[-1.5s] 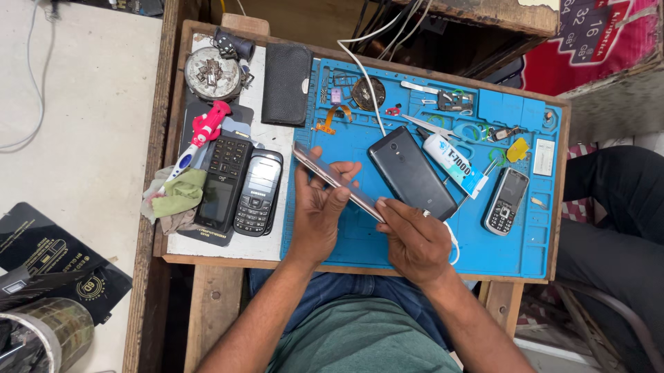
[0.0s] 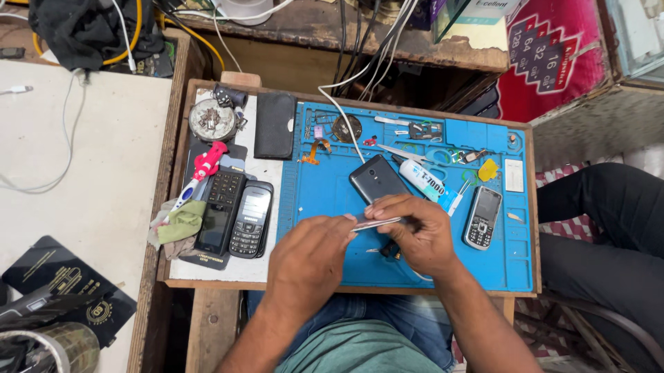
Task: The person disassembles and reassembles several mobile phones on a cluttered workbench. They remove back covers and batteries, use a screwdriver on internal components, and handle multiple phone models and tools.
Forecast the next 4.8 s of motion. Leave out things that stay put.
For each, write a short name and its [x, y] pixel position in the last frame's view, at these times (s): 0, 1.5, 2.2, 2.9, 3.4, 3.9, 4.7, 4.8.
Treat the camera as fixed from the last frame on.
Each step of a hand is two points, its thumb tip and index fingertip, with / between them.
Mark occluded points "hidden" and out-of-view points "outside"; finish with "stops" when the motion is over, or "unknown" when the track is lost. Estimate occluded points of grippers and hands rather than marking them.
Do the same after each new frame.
white smartphone: [368, 224] [341, 238] [323, 238] [322, 239] [358, 226] [352, 231] [338, 236] [314, 232]
left hand: [348, 235]/[350, 219] [335, 252]/[333, 247] [307, 256]/[314, 242] [298, 254]/[307, 249] [293, 251]/[295, 240] [304, 264]/[299, 239] [279, 250]/[269, 234] [277, 253]/[267, 236]
right hand: [378, 229]/[377, 217] [349, 252]/[352, 247] [345, 248]/[343, 241] [329, 269]/[321, 254] [383, 231]/[385, 218] [381, 226]/[380, 222] [384, 232]/[381, 221] [397, 225]/[398, 213]

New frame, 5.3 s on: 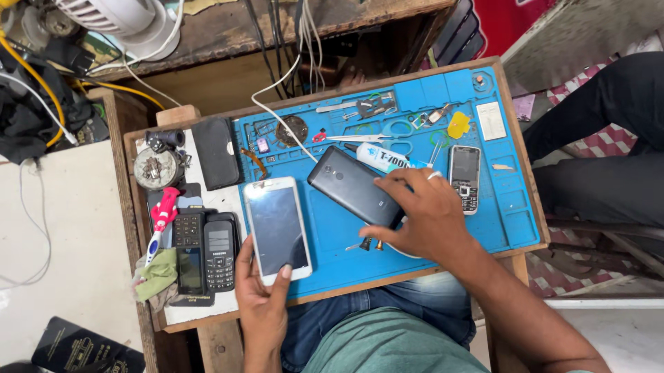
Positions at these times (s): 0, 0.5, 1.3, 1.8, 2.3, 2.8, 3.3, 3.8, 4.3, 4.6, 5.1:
black smartphone: [355, 188] [366, 181] [388, 173] [298, 245] [308, 237] [316, 232] [316, 240] stops
white charging cable: [278, 118] [278, 118] [338, 173] [262, 161] [264, 158] [262, 158] [286, 160] stops
T-7000 glue tube: [389, 160] [389, 160] [389, 160] [389, 160] [389, 160] [398, 169] [494, 122] [499, 119] [490, 124] stops
yellow and black screwdriver: [367, 240] [367, 240] [367, 240] [367, 240] [413, 221] [425, 224] [425, 224] [418, 200] [397, 168] [392, 161] [396, 160]
thin copper screwdriver: [380, 245] [380, 245] [380, 245] [380, 245] [380, 245] [380, 245] [404, 219] [424, 198] [400, 173] [401, 165] [400, 163]
left hand: [287, 267]/[252, 236] [287, 267]/[265, 237] [319, 266]/[285, 237] [294, 249]/[297, 237] [304, 243]/[281, 201] [321, 244]/[296, 200] [440, 279]/[440, 229] [424, 244]/[422, 218] [367, 181]/[381, 163] [381, 174]/[379, 143] [372, 169]/[382, 150]
right hand: [364, 235]/[379, 181] [382, 221]/[387, 176] [421, 204]/[366, 190] [335, 273]/[331, 256] [397, 236]/[404, 224] [410, 181]/[408, 159] [487, 142]/[507, 125] [492, 153]/[509, 138] [504, 138]/[507, 129] [515, 136]/[519, 134] [436, 164]/[445, 149]

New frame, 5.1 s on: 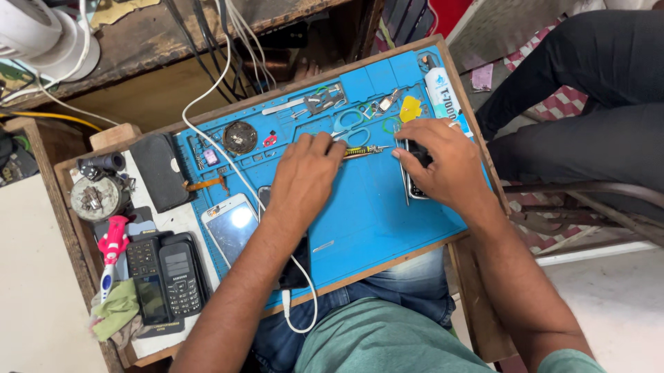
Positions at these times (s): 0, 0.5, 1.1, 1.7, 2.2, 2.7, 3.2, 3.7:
yellow and black screwdriver: [355, 152] [347, 169] [337, 170] stops
thin copper screwdriver: [357, 156] [350, 174] [340, 178] stops
blue-handled scissors: [338, 133] [342, 134] [253, 320] outside outside outside outside hidden
yellow-backed keypad phone: hidden hidden hidden outside outside outside outside [284, 239]
left hand: [332, 165]/[339, 145] [328, 187]/[336, 162] [353, 234]/[337, 219] [313, 280]/[311, 265] [292, 295]/[286, 284] [298, 282]/[292, 273] [293, 283]/[288, 274] [289, 310]/[278, 310]
right hand: [393, 153]/[399, 137] [364, 141]/[364, 121] [366, 121]/[365, 112] outside outside outside outside [321, 232]/[314, 199]

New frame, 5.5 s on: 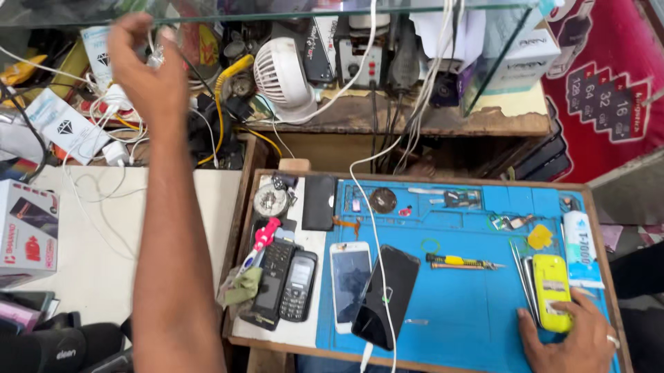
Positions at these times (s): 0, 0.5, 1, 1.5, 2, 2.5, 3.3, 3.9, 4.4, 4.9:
yellow and black screwdriver: [456, 260] [456, 260] [456, 260] [456, 260] [456, 252] [444, 248] [426, 242] stops
yellow-backed keypad phone: [552, 292] [539, 291] [518, 287] [494, 277] [524, 288] [549, 301] [545, 318] stops
metal tweezers: [522, 280] [522, 280] [522, 280] [522, 280] [522, 280] [522, 280] [450, 221] [449, 229] stops
yellow plastic scrap: [538, 237] [538, 237] [538, 237] [538, 237] [538, 237] [538, 237] [538, 237] [552, 229] [589, 251] hidden
silver keypad phone: [530, 288] [530, 288] [530, 288] [530, 288] [541, 297] [552, 306] [541, 316] stops
right hand: [526, 313]/[559, 309] [513, 313]/[548, 307] [497, 309]/[522, 302] [480, 301]/[504, 283] [510, 310]/[537, 297] [534, 322]/[564, 313] [567, 272]/[588, 260] [556, 238]/[558, 233] [610, 255]/[599, 247] outside

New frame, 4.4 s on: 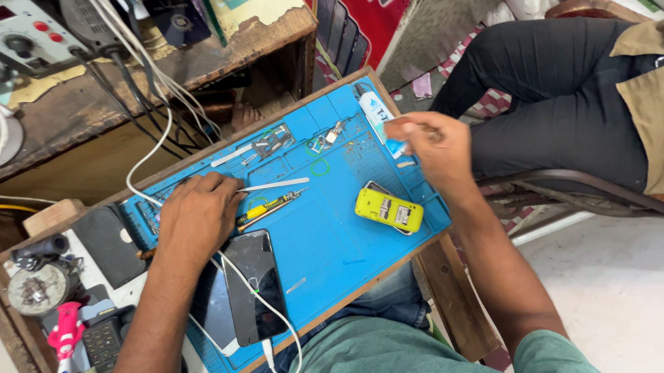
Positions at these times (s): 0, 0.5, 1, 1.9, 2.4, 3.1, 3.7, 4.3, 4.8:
white smartphone: [213, 309] [213, 309] [213, 309] [213, 309] [213, 309] [213, 309] [213, 309] [196, 273] hidden
black smartphone: [254, 287] [254, 287] [254, 287] [254, 287] [254, 287] [251, 286] [112, 354] [175, 311] [206, 268]
white charging cable: [230, 264] [230, 264] [230, 264] [230, 264] [230, 264] [189, 230] [88, 243] [112, 299] [125, 266]
T-7000 glue tube: [380, 119] [380, 119] [380, 119] [387, 101] [376, 116] [379, 123] stops
left hand: [242, 195]/[238, 187] [242, 197]/[237, 189] [245, 196]/[236, 194] [236, 212]/[229, 202] [265, 253]/[240, 219] [273, 321]/[212, 288] outside/[122, 329] [215, 333]/[145, 318] [239, 296]/[187, 278]
right hand: [411, 124]/[402, 120] [438, 259]/[429, 243] [409, 154]/[416, 124] [410, 121]/[405, 92] [381, 150]/[393, 115] [314, 295]/[295, 288] [276, 313]/[259, 289] [240, 324]/[204, 287] [265, 286]/[239, 258]

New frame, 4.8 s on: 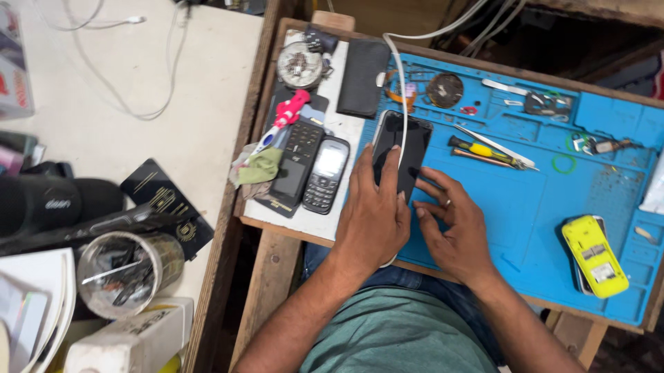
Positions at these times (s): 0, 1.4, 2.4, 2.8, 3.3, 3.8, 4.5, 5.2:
white smartphone: hidden hidden hidden [368, 155] [357, 146] stops
black smartphone: [399, 155] [385, 162] [386, 164] [335, 173] [315, 171] [315, 171] [317, 171] [341, 176]
white charging cable: [403, 98] [414, 121] stops
black keypad phone: [296, 162] [291, 131] [346, 174] [272, 190] [243, 191] [332, 178] [478, 192] [484, 207]
black Samsung keypad phone: [326, 174] [326, 174] [300, 185] [290, 189] [266, 190] [363, 173] [483, 151] [488, 167]
left hand: [407, 198]/[393, 149] [284, 146]/[277, 148] [354, 210]/[328, 169] [298, 212]/[261, 173] [282, 207]/[248, 175] [355, 196]/[335, 160] [368, 201]/[307, 146] [347, 177]/[307, 128]
right hand: [420, 209]/[425, 171] [412, 205]/[418, 165] [415, 173]/[419, 139] [371, 194]/[389, 141] [397, 176]/[415, 120] [362, 214]/[364, 162] [480, 193]/[475, 169] [483, 210]/[479, 184]

